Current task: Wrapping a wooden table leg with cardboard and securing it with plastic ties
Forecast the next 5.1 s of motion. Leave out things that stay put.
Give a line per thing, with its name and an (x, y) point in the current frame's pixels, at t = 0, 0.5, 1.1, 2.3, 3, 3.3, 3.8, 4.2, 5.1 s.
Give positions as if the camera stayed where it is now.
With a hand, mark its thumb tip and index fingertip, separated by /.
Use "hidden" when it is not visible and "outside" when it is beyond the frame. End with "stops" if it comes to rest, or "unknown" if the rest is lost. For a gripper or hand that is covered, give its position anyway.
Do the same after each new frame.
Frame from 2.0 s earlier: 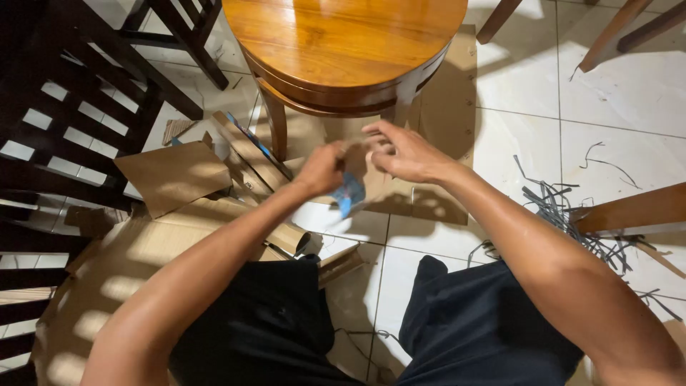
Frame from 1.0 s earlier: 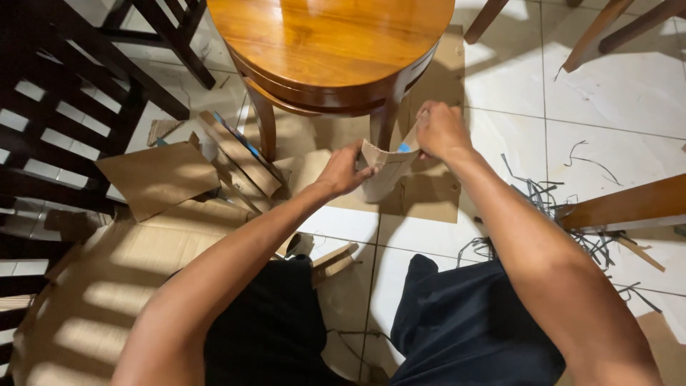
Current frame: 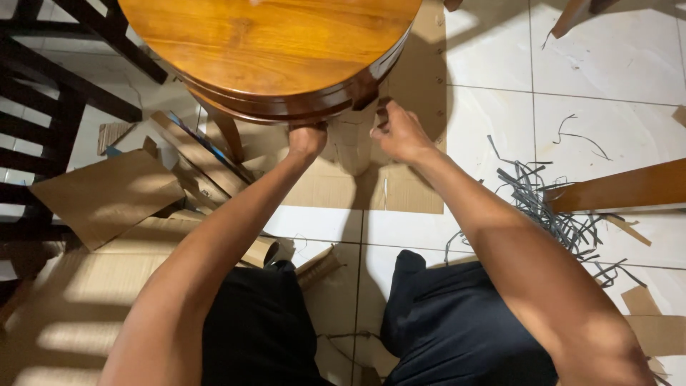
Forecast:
curved cardboard wrap with blue patch: (352, 142) (359, 138) (366, 137) (367, 158) (368, 153) (373, 160) (379, 181) (390, 182) (375, 193)
round wooden table: (270, 32) (270, 32) (270, 32) (270, 32) (270, 32) (270, 32) (270, 32) (270, 32) (309, 64)
large flat cardboard sheet: (381, 169) (381, 169) (381, 169) (381, 169) (381, 169) (381, 169) (381, 169) (381, 169) (363, 207)
left hand: (319, 131)/(316, 133) (348, 142)/(334, 126) (371, 156)/(344, 139) (333, 132)/(360, 127) (340, 121)/(356, 125) (349, 111)/(367, 118) (365, 123)/(382, 130) (398, 155)/(409, 151) (350, 215)/(344, 234)
right hand: (373, 135)/(389, 108) (361, 137)/(383, 126) (364, 147)/(383, 143) (355, 127)/(356, 102) (356, 122)/(354, 111) (357, 138)/(361, 127) (367, 162)/(375, 148) (382, 152)/(386, 146) (369, 174)/(375, 168)

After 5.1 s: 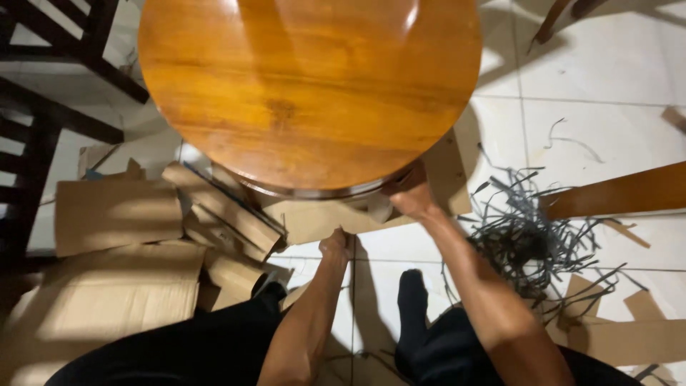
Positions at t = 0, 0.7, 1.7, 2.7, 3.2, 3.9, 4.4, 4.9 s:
curved cardboard wrap with blue patch: (377, 207) (393, 217) (380, 200) (384, 200) (388, 210) (393, 211) (385, 182) (389, 185)
round wooden table: (309, 75) (328, 43) (323, 60) stops
large flat cardboard sheet: (359, 214) (350, 213) (441, 175) stops
left hand: (342, 219)/(335, 238) (323, 246)/(317, 259) (374, 218)/(356, 206) (421, 274)/(392, 255) unknown
right hand: (371, 187)/(377, 180) (376, 183)/(380, 175) (370, 200)/(377, 189) (374, 204)/(393, 170) (368, 187)/(388, 167) (380, 192)/(395, 177) (390, 182)/(398, 158) (382, 206)/(394, 176)

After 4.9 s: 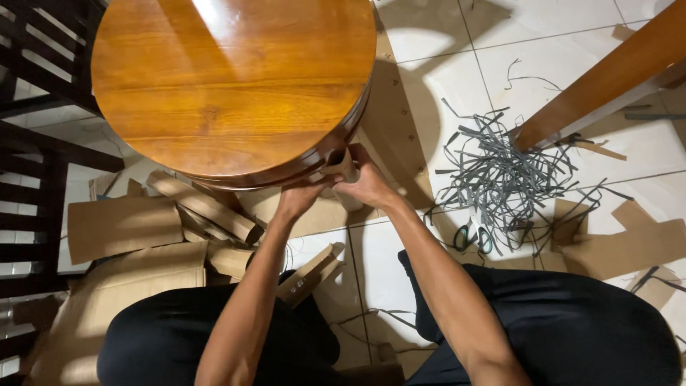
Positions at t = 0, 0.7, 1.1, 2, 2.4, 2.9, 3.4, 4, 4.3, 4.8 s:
scissors with black and teal handles: (474, 225) (474, 225) (474, 225) (474, 225) (474, 225) (474, 225) (462, 219) (452, 207) (450, 209) (441, 209)
left hand: (338, 183)/(327, 176) (343, 177)/(323, 161) (343, 176)/(328, 163) (356, 167)/(333, 156) (351, 169)/(336, 154) (353, 162)/(338, 154) (355, 162)/(339, 156) (361, 157)/(338, 154) (359, 165)/(335, 159) (361, 162)/(338, 154)
right hand: (340, 196)/(346, 167) (341, 173)/(342, 151) (346, 170)/(354, 159) (353, 154)/(338, 149) (346, 158)/(335, 149) (409, 220)/(420, 214) (435, 203)/(435, 210) (495, 171)/(496, 177) (443, 227)/(470, 225) (441, 217)/(437, 222)

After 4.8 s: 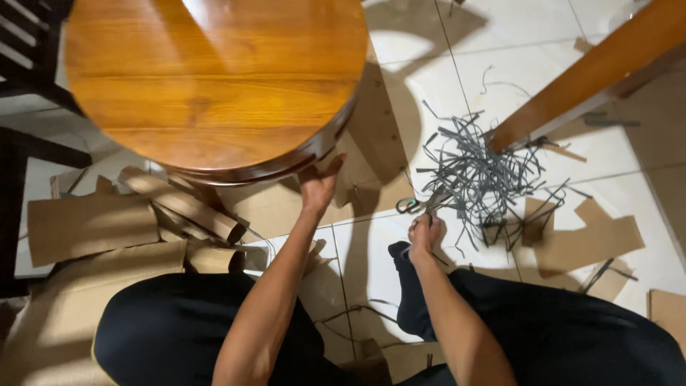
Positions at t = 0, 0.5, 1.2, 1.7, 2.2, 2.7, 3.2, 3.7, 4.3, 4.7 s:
curved cardboard wrap with blue patch: (337, 178) (314, 185) (313, 190) (327, 187) (323, 187) (309, 186) (308, 185) (297, 198) stops
scissors with black and teal handles: (424, 205) (357, 78) (285, 41) stops
gray plastic tie: hidden (384, 105) (384, 42) (372, 146) (362, 169) (352, 192) (307, 163) (296, 182) (320, 177) (322, 172)
left hand: (347, 157)/(324, 148) (341, 160)/(319, 153) (339, 165)/(324, 164) (344, 162)/(324, 159) (333, 175)/(318, 172) (316, 165)/(314, 167) (296, 177)/(296, 175) (305, 173)/(305, 173) (311, 183)/(312, 183) (315, 183)/(316, 181)
right hand: (423, 213)/(420, 218) (397, 68)/(376, 76) (369, 47)/(372, 47) (372, 151)/(370, 151) (322, 177)/(338, 169) (307, 174)/(325, 149) (323, 169)/(338, 162) (324, 166)/(329, 168) (321, 171)/(320, 165) (319, 175)/(312, 167)

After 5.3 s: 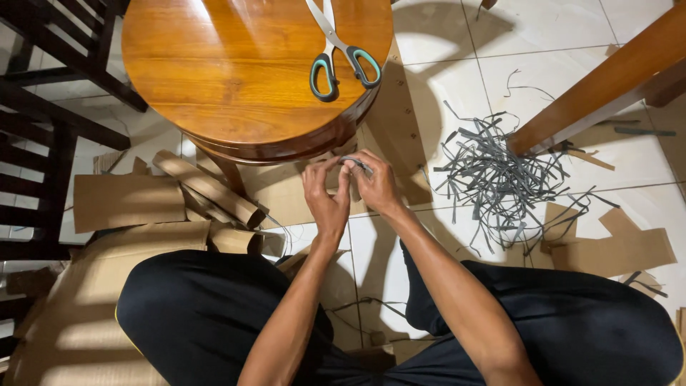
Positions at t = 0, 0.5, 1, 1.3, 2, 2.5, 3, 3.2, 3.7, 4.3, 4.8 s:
gray plastic tie: (352, 162) (341, 174) (348, 165) (350, 161) (350, 163) (344, 164) (344, 159) stops
left hand: (344, 168)/(339, 161) (323, 174)/(319, 171) (349, 169)/(342, 162) (348, 168)/(341, 166) (343, 162)/(345, 159) (322, 168)/(327, 166) (311, 165)/(314, 171) (312, 164)/(310, 176) (325, 168)/(329, 179) (334, 168)/(328, 172) (347, 168)/(342, 175)
right hand: (348, 164)/(340, 163) (349, 160)/(345, 162) (351, 167)/(350, 165) (351, 166)/(351, 167) (353, 162)/(356, 165) (358, 161)/(357, 166) (368, 153)/(365, 157) (370, 150)/(367, 154) (375, 150)/(370, 149) (363, 156)/(363, 158) (359, 161)/(357, 160)

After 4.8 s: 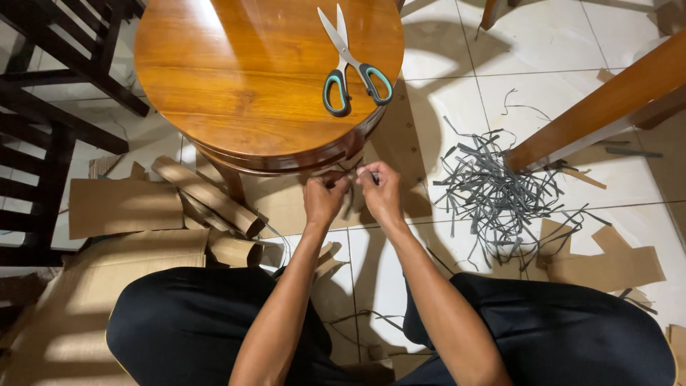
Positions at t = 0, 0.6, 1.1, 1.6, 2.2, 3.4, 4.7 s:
gray plastic tie: (349, 172) (348, 178) (364, 170) (350, 170) stops
right hand: (361, 173)/(360, 172) (355, 186)/(350, 184) (359, 181)/(357, 178) (354, 174)/(355, 173) (352, 175)/(352, 173) (351, 177)/(347, 177) (369, 167)/(364, 168)

